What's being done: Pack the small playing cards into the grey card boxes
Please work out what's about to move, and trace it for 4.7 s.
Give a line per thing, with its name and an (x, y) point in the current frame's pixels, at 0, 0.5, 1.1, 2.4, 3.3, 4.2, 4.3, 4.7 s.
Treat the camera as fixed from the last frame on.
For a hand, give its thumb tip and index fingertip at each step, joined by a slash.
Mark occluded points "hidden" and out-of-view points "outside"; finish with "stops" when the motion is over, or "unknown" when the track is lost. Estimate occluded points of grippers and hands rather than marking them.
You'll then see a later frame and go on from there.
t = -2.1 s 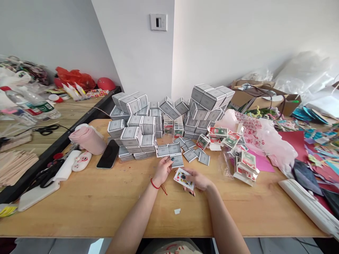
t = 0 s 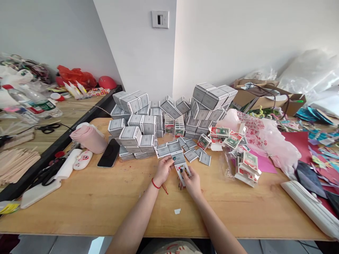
left hand: (175, 160)/(176, 158) (175, 160)/(175, 159) (175, 160)/(177, 158) (177, 161)/(178, 160) (173, 145)/(177, 142) (175, 145)/(177, 142) stops
right hand: (181, 170)/(181, 171) (183, 171)/(182, 172) (183, 170)/(183, 171) (185, 167)/(182, 167) (181, 171)/(178, 171) (178, 174)/(177, 176) stops

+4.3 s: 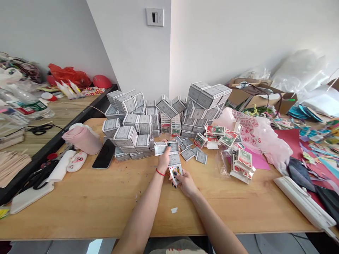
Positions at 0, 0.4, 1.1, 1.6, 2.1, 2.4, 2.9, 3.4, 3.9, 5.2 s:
left hand: (171, 146)/(173, 142) (171, 147)/(172, 142) (169, 148)/(168, 142) (169, 149)/(173, 145) (170, 147)/(172, 143) (169, 148)/(173, 146) (171, 150)/(176, 150) (170, 151)/(175, 150) (171, 152)/(178, 150) (170, 151)/(176, 152)

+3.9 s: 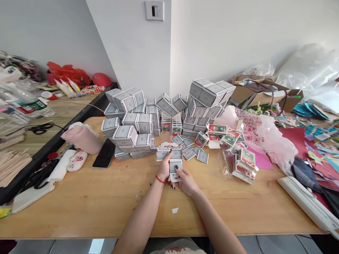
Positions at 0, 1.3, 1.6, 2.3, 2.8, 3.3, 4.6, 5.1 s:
right hand: (176, 168)/(174, 173) (174, 175)/(173, 179) (175, 175)/(175, 178) (175, 174)/(176, 178) (175, 175)/(174, 178) (173, 174)/(173, 177) (175, 175)/(176, 173) (175, 172)/(175, 174)

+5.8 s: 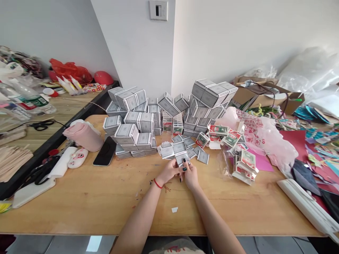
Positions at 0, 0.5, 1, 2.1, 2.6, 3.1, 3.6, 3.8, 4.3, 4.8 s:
grey box piece of folded playing cards: (176, 152) (175, 151) (176, 153) (180, 147) (172, 144) (171, 144) (170, 144) stops
red hearts playing card: hidden hidden hidden (170, 149) (176, 150) (181, 150) (187, 150) (186, 150) (189, 152) (189, 153)
left hand: (184, 165)/(186, 161) (183, 166)/(183, 169) (183, 166)/(181, 169) (177, 159)/(178, 163) (172, 155)/(172, 151) (171, 155)/(170, 150) (170, 154)/(169, 149) (169, 154)/(169, 149) (168, 153)/(167, 147) (168, 153)/(167, 147)
right hand: (183, 161)/(181, 170) (183, 161)/(181, 170) (184, 164)/(186, 173) (184, 165)/(182, 167) (180, 160)/(181, 151) (181, 157)/(184, 146) (188, 155)/(194, 147) (190, 154)/(191, 150) (195, 156)/(198, 152) (193, 159)/(196, 154)

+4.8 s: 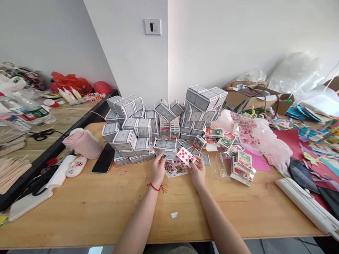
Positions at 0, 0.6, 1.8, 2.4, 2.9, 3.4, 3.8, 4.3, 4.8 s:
grey box piece of folded playing cards: (166, 148) (166, 147) (174, 151) (173, 152) (172, 151) (171, 151) (172, 152) (173, 151) (169, 154)
red hearts playing card: (186, 157) (181, 162) (184, 163) (182, 163) (183, 163) (183, 162) (183, 162) (182, 162) (183, 158)
left hand: (166, 157)/(165, 151) (166, 158)/(164, 151) (172, 161)/(172, 155) (171, 160)/(170, 159) (171, 160)/(171, 162) (170, 160)/(171, 162) (171, 160)/(171, 162) (171, 160)/(171, 162) (174, 164)/(173, 162)
right hand: (191, 162)/(194, 158) (185, 165)/(185, 157) (186, 165)/(185, 158) (186, 165)/(185, 160) (187, 163)/(186, 165) (186, 162)/(186, 166) (185, 162)/(184, 165) (183, 162)/(183, 165) (183, 162)/(181, 166)

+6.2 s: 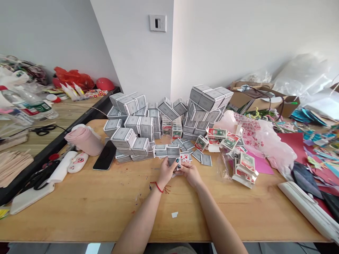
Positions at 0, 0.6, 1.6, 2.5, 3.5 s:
grey box piece of folded playing cards: (168, 153) (168, 155) (167, 155) (174, 168) (173, 157)
red hearts playing card: (185, 159) (185, 159) (184, 160) (188, 172) (183, 159)
left hand: (177, 162)/(176, 160) (179, 164)/(177, 161) (178, 162)/(177, 162) (168, 157)/(178, 154) (170, 158)/(163, 149)
right hand: (179, 167)/(176, 165) (175, 167)/(175, 171) (176, 169)/(176, 174) (192, 170)/(191, 173) (186, 164)/(191, 163)

